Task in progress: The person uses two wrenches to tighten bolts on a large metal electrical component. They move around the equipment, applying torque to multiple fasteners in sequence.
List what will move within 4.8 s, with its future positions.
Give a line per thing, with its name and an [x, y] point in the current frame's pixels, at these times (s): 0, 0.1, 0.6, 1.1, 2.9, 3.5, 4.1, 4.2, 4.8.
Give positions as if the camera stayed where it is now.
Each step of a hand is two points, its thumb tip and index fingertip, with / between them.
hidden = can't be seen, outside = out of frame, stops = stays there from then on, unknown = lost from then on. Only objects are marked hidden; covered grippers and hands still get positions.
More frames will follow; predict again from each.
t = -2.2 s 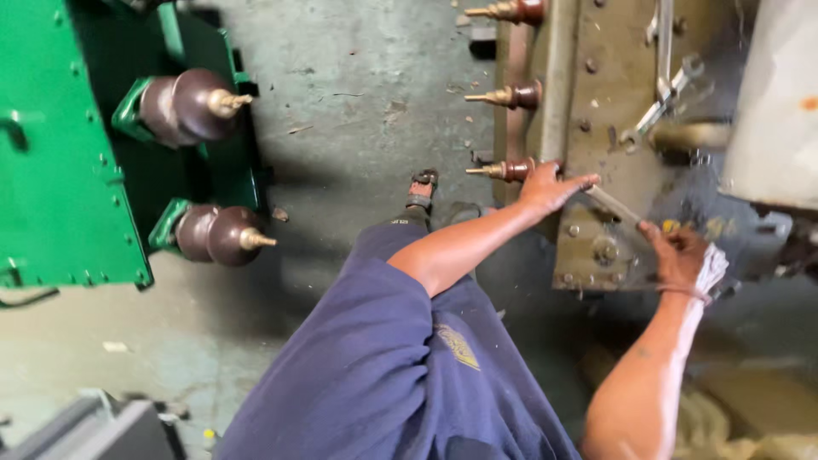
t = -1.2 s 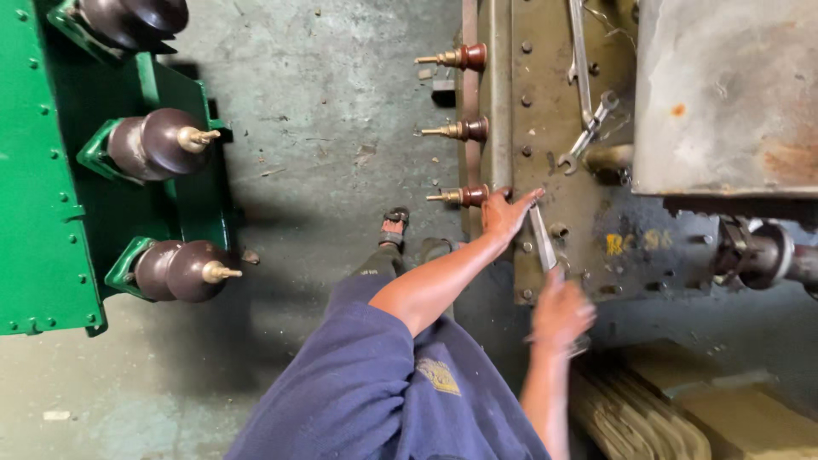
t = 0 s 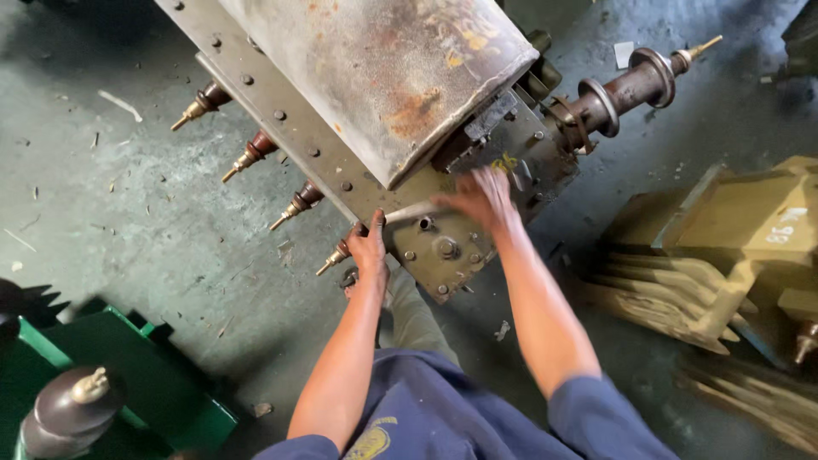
long double-ended ring wrench: [441, 204] [439, 270] [430, 202] [452, 243] [422, 272] [446, 246] [368, 268] [366, 274] [378, 262]
short open-ended wrench: hidden hidden hidden hidden hidden [363, 256] [393, 285] [402, 300] [440, 345]
left hand: [381, 208]/[378, 223] [382, 211]/[377, 218] [370, 219]/[362, 222] [368, 191]/[374, 206] [365, 185]/[380, 182] [364, 244]/[369, 243] [364, 257]/[371, 260] [361, 254]/[353, 255] [381, 240]/[385, 247]
right hand: [435, 210]/[469, 209] [427, 260]/[455, 266] [457, 203]/[465, 169] [458, 253]/[497, 259] [427, 330]/[451, 327] [470, 284]/[491, 297] [398, 318]/[401, 294] [395, 321]/[399, 306] [437, 346]/[432, 350]

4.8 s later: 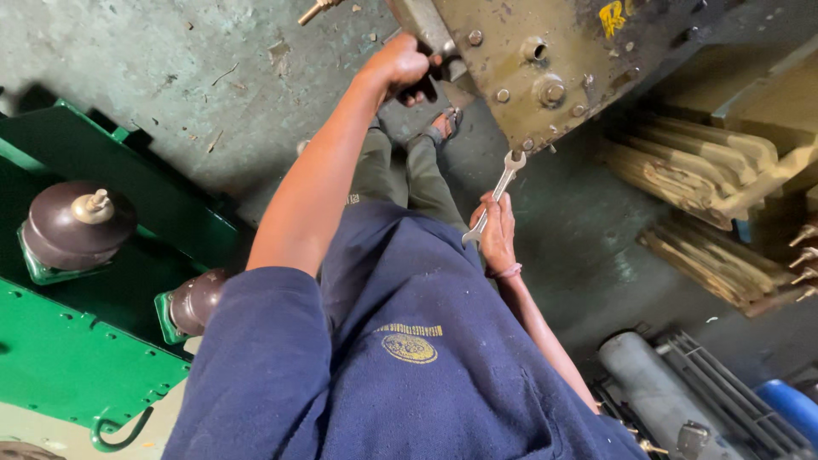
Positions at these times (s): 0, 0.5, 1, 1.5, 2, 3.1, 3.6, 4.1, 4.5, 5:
long double-ended ring wrench: [428, 87] [431, 87] [407, 108] [417, 129] [473, 156] [599, 117] [620, 149] [600, 94] [561, 141] [577, 84]
short open-ended wrench: [493, 198] [483, 185] [480, 104] [491, 122] [510, 125] [483, 171] [449, 121] [468, 110] [455, 124] [440, 140]
left hand: [438, 56]/[440, 67] [442, 61]/[441, 80] [391, 134]/[387, 156] [398, 183]/[397, 200] [462, 200]/[465, 211] [486, 162]/[489, 146] [473, 89]/[473, 74] [479, 80]/[490, 73] [494, 75]/[477, 72] [463, 61]/[461, 71]
right hand: [491, 200]/[481, 202] [486, 163]/[473, 176] [484, 98]/[472, 131] [475, 152]/[488, 154] [498, 157]/[504, 163] [630, 95]/[609, 105] [619, 98]/[613, 125] [541, 95]/[571, 105] [525, 117]/[543, 123] [522, 105]/[547, 107]

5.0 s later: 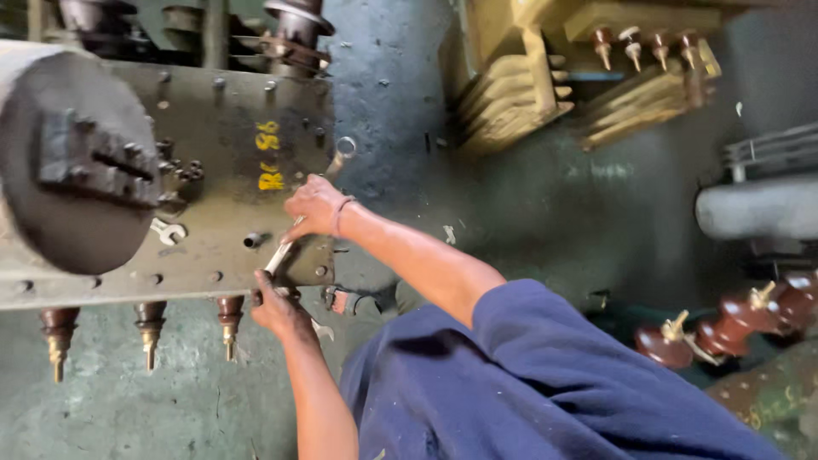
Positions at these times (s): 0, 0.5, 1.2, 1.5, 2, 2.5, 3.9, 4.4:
long double-ended ring wrench: [307, 211] [337, 270] [321, 238] [301, 221] [311, 231] [323, 281] [317, 276] [310, 234]
short open-ended wrench: [302, 314] [297, 316] [292, 318] [285, 317] [280, 320] [293, 313] [291, 307] [291, 307]
left hand: [253, 272]/[264, 273] [248, 274]/[260, 276] [248, 277]/[254, 281] [244, 277]/[250, 278] [244, 279]/[249, 279] [240, 280]/[250, 281] [239, 279]/[245, 273] [239, 273]/[244, 272]
right hand: [292, 257]/[314, 235] [302, 270]/[324, 263] [294, 267]/[317, 251] [288, 263]/[314, 246] [289, 269]/[314, 249] [297, 278]/[326, 276] [296, 280]/[327, 271] [292, 275]/[321, 263]

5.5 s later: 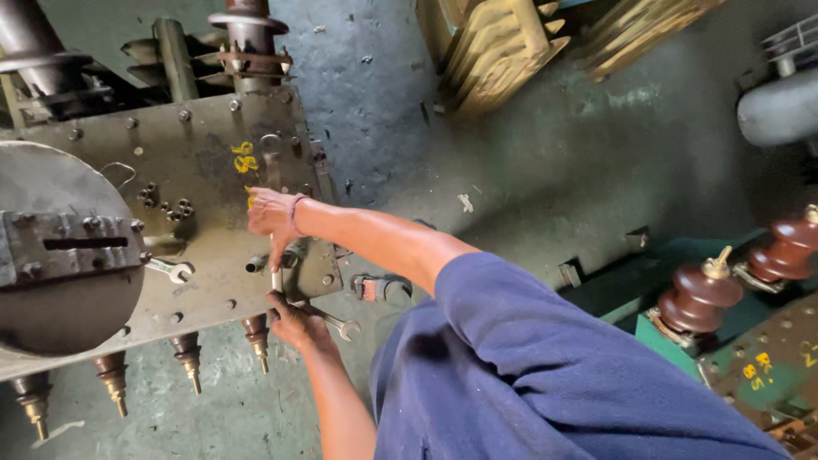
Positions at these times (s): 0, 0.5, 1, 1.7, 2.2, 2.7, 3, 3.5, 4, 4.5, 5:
long double-ended ring wrench: [274, 217] [290, 227] [342, 284] [299, 260] [300, 220] [331, 255] [346, 242] [336, 304] [365, 293] [333, 283] [351, 298]
short open-ended wrench: [317, 314] [310, 321] [314, 325] [319, 349] [320, 332] [321, 313] [321, 301] [330, 307] [382, 276] [410, 263] [346, 243]
left hand: [266, 294]/[270, 287] [250, 297]/[258, 297] [251, 301]/[260, 295] [267, 329]/[274, 317] [255, 290]/[263, 290] [246, 263]/[253, 262] [282, 282]/[292, 276] [303, 304]/[316, 295] [318, 273]/[311, 267] [305, 267]/[303, 252] [349, 290]/[356, 276]
right hand: [283, 283]/[275, 231] [312, 244]/[296, 206] [359, 286]/[377, 269] [316, 248]/[299, 224] [304, 259]/[297, 219] [324, 264]/[349, 237] [349, 259]/[375, 240] [367, 310]/[354, 293] [399, 296]/[399, 294] [417, 269]/[423, 272] [359, 248]/[377, 251]

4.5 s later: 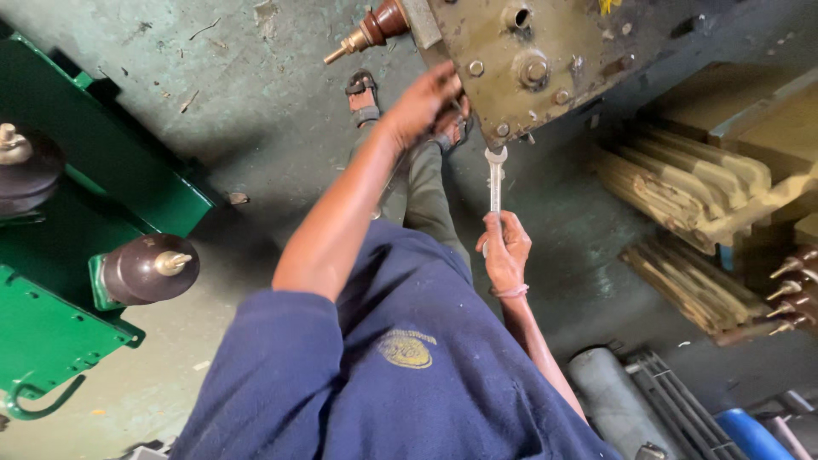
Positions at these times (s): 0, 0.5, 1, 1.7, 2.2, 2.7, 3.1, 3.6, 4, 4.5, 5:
long double-ended ring wrench: [441, 112] [428, 140] [443, 158] [491, 149] [430, 165] [518, 136] [615, 103] [589, 154] [601, 116] [604, 87] [663, 10]
short open-ended wrench: [495, 204] [510, 127] [527, 146] [527, 123] [485, 152] [492, 181] [434, 151] [462, 135] [474, 141] [471, 143] [515, 120]
left hand: [458, 70]/[471, 57] [442, 139]/[455, 138] [427, 220]/[429, 234] [509, 195]/[516, 203] [435, 152]/[443, 142] [503, 199]/[506, 194] [445, 118]/[454, 110] [478, 107]/[483, 93] [473, 81]/[492, 83] [501, 82]/[492, 74] [450, 153]/[454, 141]
right hand: [493, 216]/[487, 221] [511, 149]/[508, 168] [512, 164]/[535, 188] [529, 142]/[527, 161] [486, 165]/[496, 169] [541, 124]/[509, 140] [590, 79]/[589, 114] [579, 117]/[589, 138] [550, 119]/[584, 115] [544, 86]/[590, 78] [581, 57]/[631, 37]

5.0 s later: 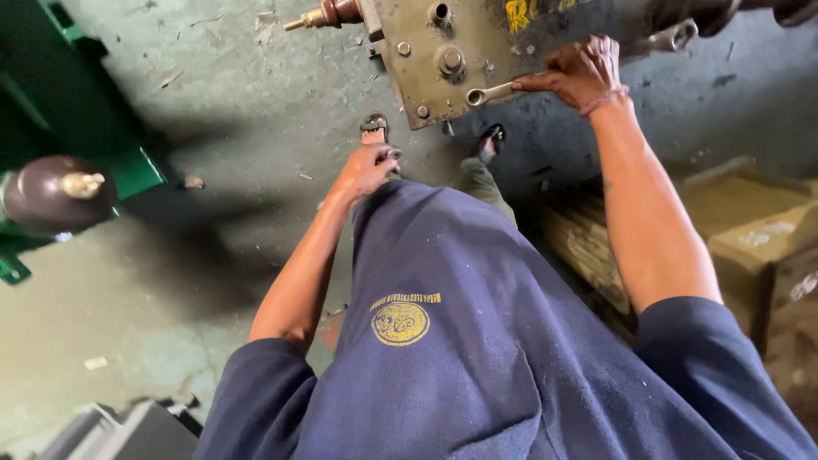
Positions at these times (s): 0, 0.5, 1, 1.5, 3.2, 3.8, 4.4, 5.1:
long double-ended ring wrench: [575, 69] [540, 91] [516, 76] [494, 77] [528, 65] [511, 22] [518, 31] [493, 75]
short open-ended wrench: [453, 140] [494, 130] [505, 121] [453, 124] [497, 109] hidden hidden hidden
left hand: [395, 161]/[401, 152] [450, 105]/[463, 108] [440, 84]/[465, 76] [450, 119]/[446, 109] [460, 100]/[451, 85] [450, 50]/[452, 64] [452, 31]/[444, 43] [432, 50]/[429, 53]
right hand: [510, 94]/[552, 88] [501, 86]/[537, 90] [487, 75]/[496, 72] [474, 73]/[480, 65] [484, 87]/[514, 82] [509, 28]/[517, 18] [518, 20]/[532, 7] [495, 59]/[490, 49]

